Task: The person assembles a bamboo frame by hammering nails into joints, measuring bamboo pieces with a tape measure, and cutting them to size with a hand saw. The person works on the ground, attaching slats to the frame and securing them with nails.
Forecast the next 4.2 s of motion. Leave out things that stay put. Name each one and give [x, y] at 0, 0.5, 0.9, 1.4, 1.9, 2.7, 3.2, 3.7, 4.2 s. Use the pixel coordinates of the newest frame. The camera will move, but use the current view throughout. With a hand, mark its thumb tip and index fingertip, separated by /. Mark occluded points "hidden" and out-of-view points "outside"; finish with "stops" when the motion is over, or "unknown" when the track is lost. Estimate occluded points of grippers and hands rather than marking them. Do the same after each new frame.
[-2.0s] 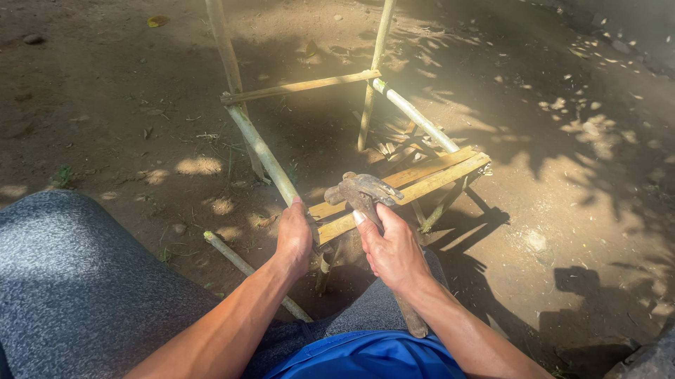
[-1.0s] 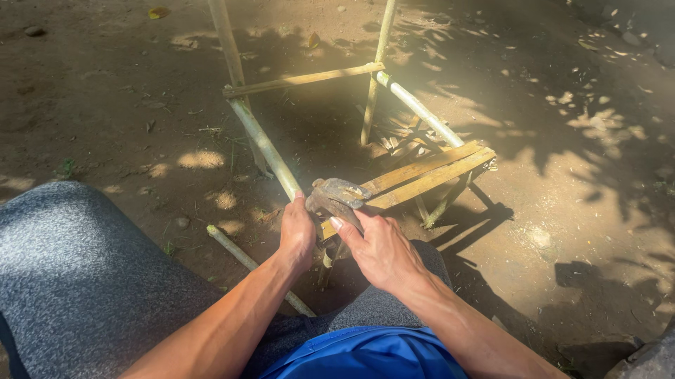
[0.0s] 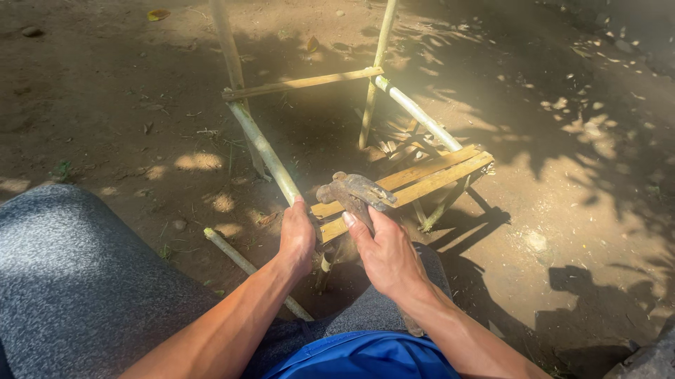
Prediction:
claw hammer with wooden handle: [376, 236] [381, 247] [413, 269] [402, 283] [399, 278] [377, 274] [339, 286] [304, 316] [281, 347]
left hand: [294, 200]/[312, 209] [293, 197]/[309, 203] [283, 184]/[304, 197] [284, 180]/[303, 190] [279, 178]/[297, 190] [279, 202]/[288, 209] [280, 213]/[289, 222] [281, 222]/[288, 232] [288, 192]/[286, 212]
right hand: [348, 215]/[351, 206] [353, 225]/[365, 227] [408, 227]/[390, 248] [377, 233]/[368, 251] [372, 227]/[362, 246] [367, 245]/[369, 250] [341, 260]/[341, 263] [316, 288]/[310, 293] [299, 322]/[292, 327]

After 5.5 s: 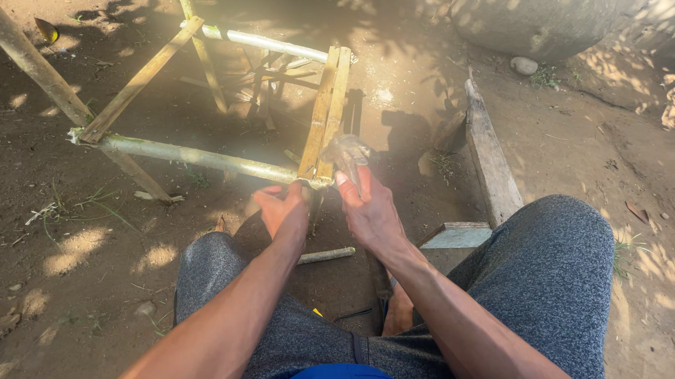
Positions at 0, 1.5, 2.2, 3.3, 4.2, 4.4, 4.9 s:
claw hammer with wooden handle: [364, 205] [371, 243] [397, 281] [409, 314] stops
yellow tape measure: [316, 313] [316, 313] [316, 313] [316, 313] [311, 349] [316, 336] [339, 291]
left hand: [300, 182]/[279, 186] [304, 200]/[312, 202] [320, 252]/[321, 258] [345, 284]/[342, 271] [306, 325]/[303, 312] [303, 322]/[297, 311] [312, 314]/[301, 300]
right hand: [343, 179]/[344, 175] [357, 219]/[361, 229] [368, 269]/[378, 263] [367, 297]/[365, 293] outside/[312, 338] [326, 367]/[324, 327] [349, 285]/[338, 290]

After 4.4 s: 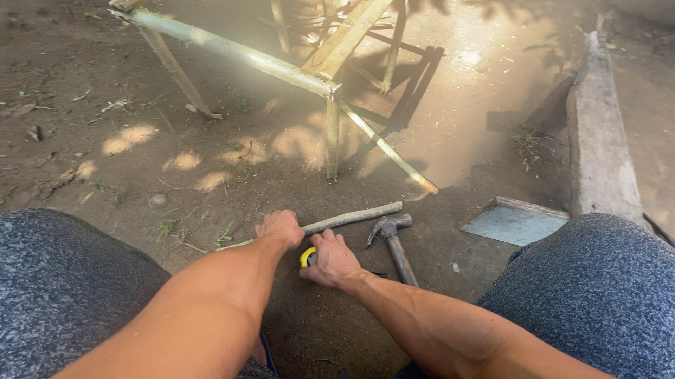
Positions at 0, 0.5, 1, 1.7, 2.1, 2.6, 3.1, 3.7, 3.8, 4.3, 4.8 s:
yellow tape measure: [310, 259] [348, 225] [349, 220] [340, 218] [346, 214] [341, 221] [341, 222] [337, 216] [336, 214] [336, 221] [331, 217]
left hand: [296, 234]/[296, 226] [307, 229]/[303, 216] [345, 199]/[345, 210] [337, 195]/[338, 202] [342, 189]/[344, 198] [338, 195]/[339, 203] [339, 196]/[339, 205] [333, 200]/[338, 204] stops
right hand: [301, 275]/[314, 243] [350, 207]/[340, 213] [355, 200]/[357, 193] [339, 192]/[334, 210] [345, 189]/[340, 206] [340, 197]/[336, 212] [341, 195]/[336, 210] [335, 196]/[333, 211] [335, 196]/[335, 211] [335, 199]/[335, 215] [328, 197]/[332, 215]

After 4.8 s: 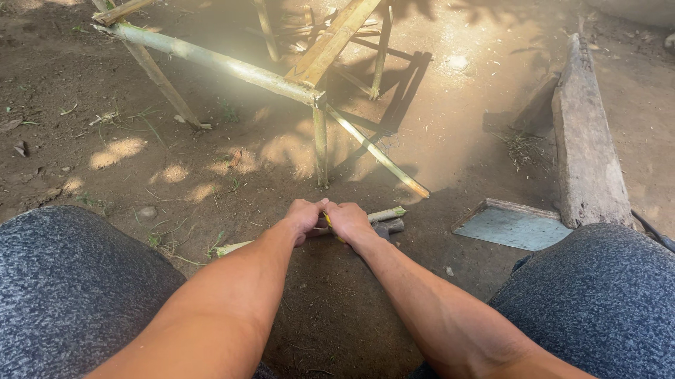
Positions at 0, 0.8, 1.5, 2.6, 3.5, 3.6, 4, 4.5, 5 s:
claw hammer with wooden handle: [385, 231] [385, 231] [385, 231] [385, 231] [378, 221] [370, 186] [355, 64] [354, 56] [349, 16]
yellow tape measure: [330, 222] [329, 222] [339, 232] [342, 247] stops
flat bamboo slat: [339, 39] [339, 39] [339, 39] [339, 39] [339, 39] [355, 8] [359, 26] outside [337, 21]
flat bamboo slat: [322, 40] [322, 40] [322, 40] [322, 40] [322, 40] [338, 9] [344, 21] [338, 5] [318, 6]
left hand: [329, 200]/[332, 210] [313, 192]/[313, 206] [333, 203]/[329, 209] [331, 201]/[330, 207] [358, 79]/[357, 76] [350, 57]/[343, 41] [337, 69]/[325, 47] [333, 45]/[313, 26] [302, 49]/[286, 34]
right hand: [326, 202]/[331, 220] [328, 219]/[334, 227] [337, 195]/[325, 211] [341, 218]/[351, 215] [392, 217]/[393, 234] [399, 185]/[387, 199] [387, 75]/[371, 76] [376, 57]/[371, 60] [367, 20]/[358, 40]

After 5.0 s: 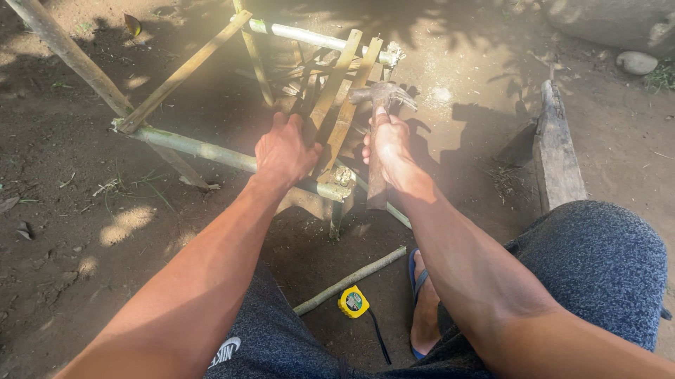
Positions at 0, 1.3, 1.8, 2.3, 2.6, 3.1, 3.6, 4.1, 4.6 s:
claw hammer with wooden handle: [379, 137] [403, 261] [443, 308] [446, 320] stops
flat bamboo slat: [349, 105] [353, 140] stops
flat bamboo slat: [329, 93] [333, 144] stops
thin bamboo stick with orange tip: [374, 195] [374, 195] [374, 195] [436, 223] [424, 230] [417, 245] [423, 248] [451, 174] [436, 131]
left hand: [318, 147]/[299, 129] [368, 266]/[363, 248] [378, 270]/[370, 259] [391, 264]/[384, 258] [384, 253]/[380, 256] [381, 258]/[371, 263] [382, 271]/[372, 274] [423, 225]/[404, 219] [424, 188]/[407, 176]
right hand: [381, 106]/[370, 121] [394, 265]/[406, 255] [428, 309]/[444, 299] [426, 238]/[432, 228] [400, 251]/[400, 249] [404, 209]/[403, 208] [396, 197]/[397, 195] [415, 158]/[396, 159] [437, 100]/[426, 107]

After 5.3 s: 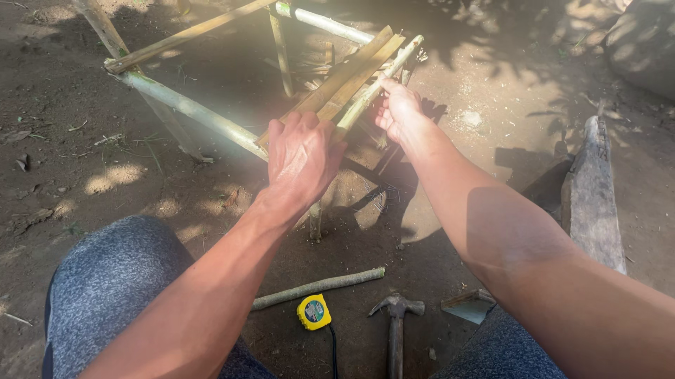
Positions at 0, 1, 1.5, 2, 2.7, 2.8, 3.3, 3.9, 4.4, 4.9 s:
thin bamboo stick with orange tip: [374, 89] [364, 94] [363, 93] [366, 95] [358, 90] [358, 91] [362, 90] [362, 90] [366, 89] [368, 80]
left hand: [340, 150]/[334, 137] [330, 163]/[322, 146] [324, 165]/[320, 150] [320, 162]/[314, 140] [317, 161]/[310, 140] [318, 161]/[310, 142] [318, 157]/[309, 145] [320, 154]/[311, 141] [321, 156]/[312, 142] [316, 162]/[320, 131]
right hand: [382, 74]/[380, 88] [358, 90]/[375, 104] [367, 94]/[368, 115] [357, 129]/[358, 125] [317, 132]/[314, 134] [317, 132]/[315, 136] [319, 136]/[318, 140] [334, 139]/[333, 145] [388, 109]/[380, 118] [434, 49]/[433, 47]

